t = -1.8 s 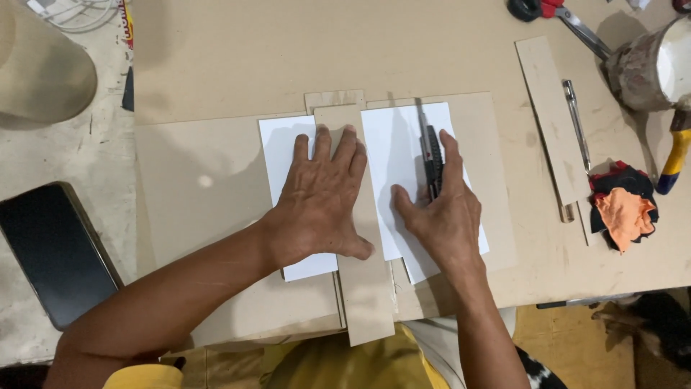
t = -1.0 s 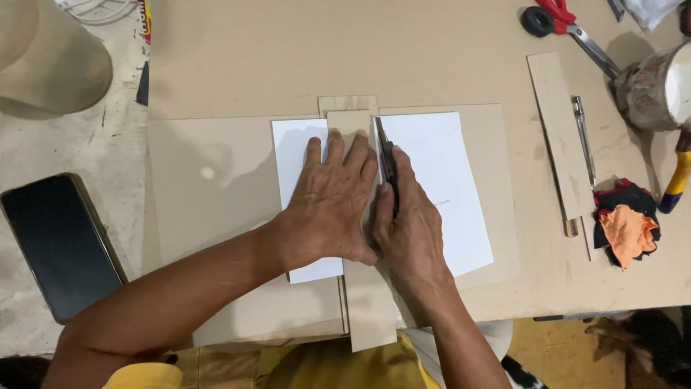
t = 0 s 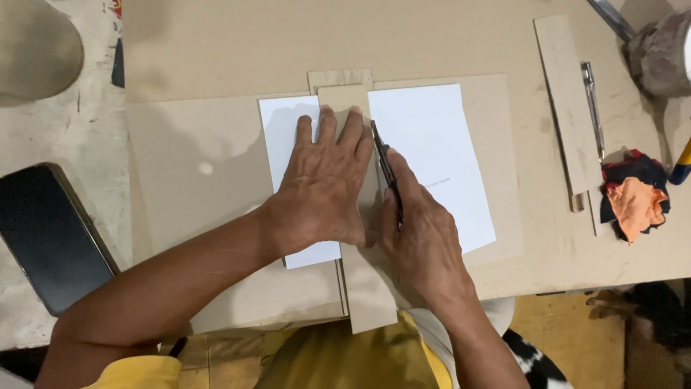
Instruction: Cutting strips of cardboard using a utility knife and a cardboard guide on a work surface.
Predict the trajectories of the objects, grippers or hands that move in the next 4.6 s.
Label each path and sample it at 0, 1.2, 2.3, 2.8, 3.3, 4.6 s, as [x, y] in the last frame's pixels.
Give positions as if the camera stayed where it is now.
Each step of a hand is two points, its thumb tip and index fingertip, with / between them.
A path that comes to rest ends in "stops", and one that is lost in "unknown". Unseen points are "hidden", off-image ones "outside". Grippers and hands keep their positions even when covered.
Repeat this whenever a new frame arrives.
black utility knife: [387, 169] [414, 303] [381, 138] [384, 148] [397, 235] [390, 141]
left hand: [360, 242]/[363, 133] [373, 249]/[366, 130] [373, 243]/[366, 138] [368, 242]/[367, 131] stops
right hand: [390, 193]/[391, 152] [417, 337]/[424, 293] [381, 168]/[391, 123] [387, 178]/[390, 134] [398, 272]/[405, 224] [390, 171]/[399, 127]

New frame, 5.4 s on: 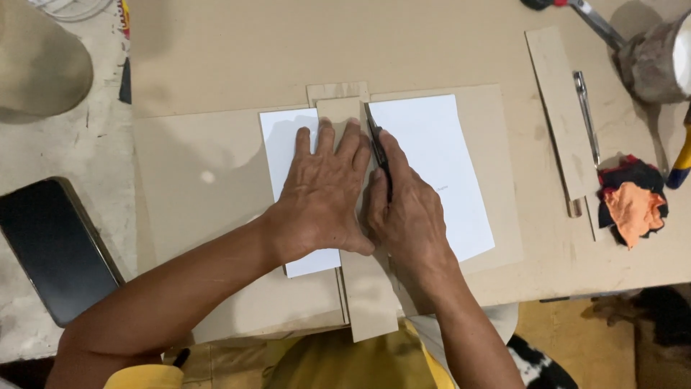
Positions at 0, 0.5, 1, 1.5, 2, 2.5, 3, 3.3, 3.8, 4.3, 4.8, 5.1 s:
black utility knife: [379, 149] [388, 197] [401, 285] [410, 317] [404, 183] [382, 151] [379, 152] [385, 170] [398, 263] [405, 314] [404, 176] [383, 153]
right hand: [383, 170]/[385, 133] [392, 228]/[396, 184] [402, 324]/[408, 276] [412, 349]/[419, 306] [405, 205]/[414, 169] [383, 170]/[389, 134] [381, 174]/[385, 138] [388, 199]/[390, 159] [399, 299]/[405, 256] [405, 347]/[409, 309] [405, 205]/[414, 164] [385, 176]/[390, 138]

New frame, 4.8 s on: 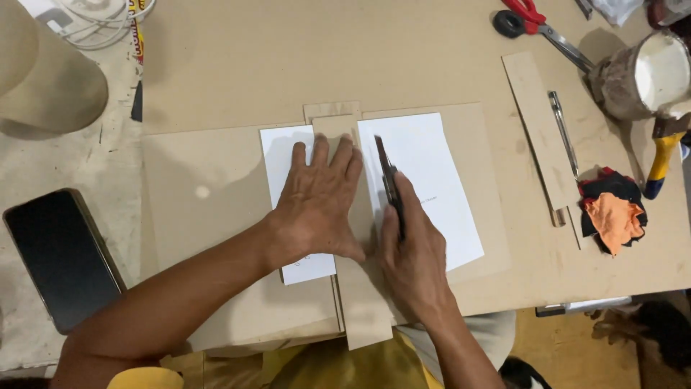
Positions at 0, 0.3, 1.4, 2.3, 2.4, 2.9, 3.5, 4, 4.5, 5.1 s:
black utility knife: [391, 184] [372, 163] [377, 186] [397, 316] [396, 319] [399, 206] [371, 164] [371, 163] [393, 166] [379, 163]
right hand: [393, 210]/[400, 173] [374, 183]/[378, 149] [380, 212]/[382, 175] [398, 352]/[401, 308] [399, 357]/[401, 313] [400, 237]/[410, 198] [374, 187]/[379, 151] [374, 185]/[375, 152] [395, 189]/[400, 154] [381, 192]/[388, 154]

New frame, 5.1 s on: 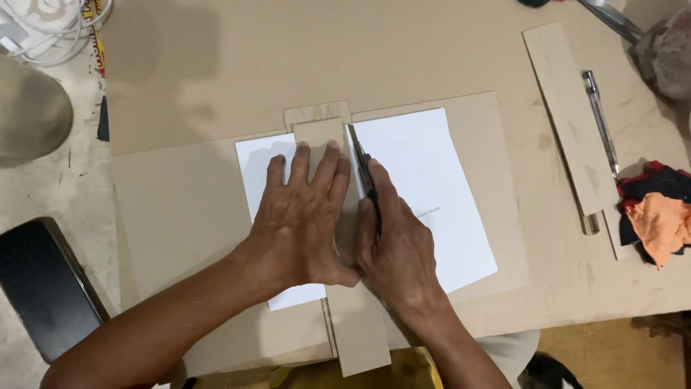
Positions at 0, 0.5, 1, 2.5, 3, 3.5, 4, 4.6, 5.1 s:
black utility knife: [366, 174] [358, 171] [357, 183] [393, 346] [370, 199] [355, 177] [354, 178] [371, 247] [387, 319]
right hand: [368, 207]/[376, 163] [360, 201]/[367, 157] [360, 213]/[366, 168] [396, 387]/[400, 338] [370, 232]/[379, 185] [359, 206]/[364, 165] [357, 204]/[359, 162] [374, 281]/[377, 234] [388, 362]/[394, 311]

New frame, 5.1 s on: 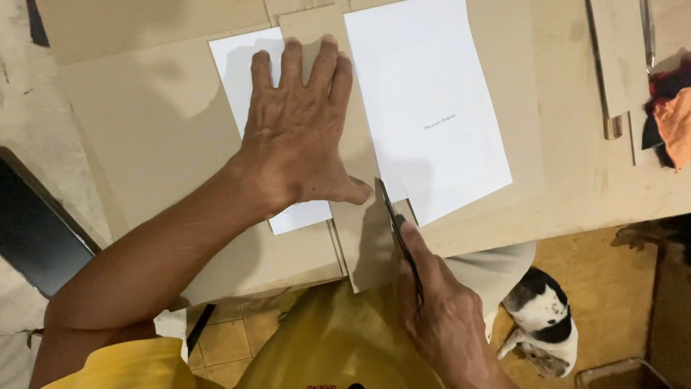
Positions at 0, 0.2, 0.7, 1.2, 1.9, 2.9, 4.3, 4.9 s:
black utility knife: [399, 233] [405, 252] [404, 259] [434, 185] [365, 73] [380, 137] [414, 141] [367, 76]
left hand: [368, 204]/[345, 59] [366, 204]/[343, 62] [366, 204]/[343, 62] [368, 202]/[347, 62] [367, 199]/[347, 68] [354, 197]/[346, 67] [365, 203]/[349, 66] [369, 202]/[350, 71]
right hand: [402, 274]/[406, 225] [405, 290]/[408, 243] [408, 295]/[411, 252] [432, 224]/[448, 176] [371, 111]/[377, 56] [387, 175]/[386, 121] [412, 185]/[425, 130] [372, 116]/[379, 60]

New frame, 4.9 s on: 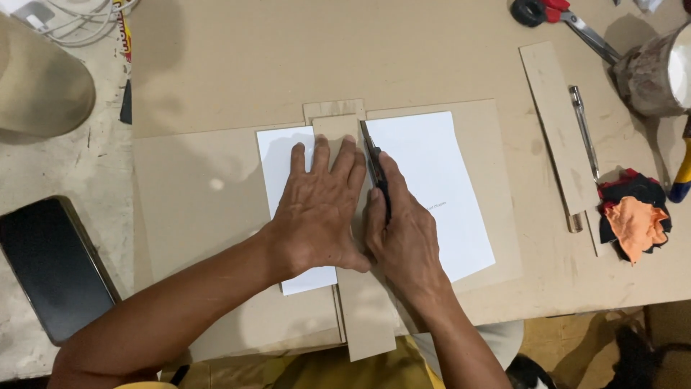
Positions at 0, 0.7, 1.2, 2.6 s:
black utility knife: [377, 166] [386, 210] [400, 300] [491, 183]
left hand: [369, 268]/[361, 159] [356, 263]/[361, 156] [371, 272]/[360, 156] [368, 270]/[359, 159]
right hand: [379, 197]/[387, 155] [388, 237]/[388, 194] [397, 339]/[402, 288] [470, 201]/[466, 201]

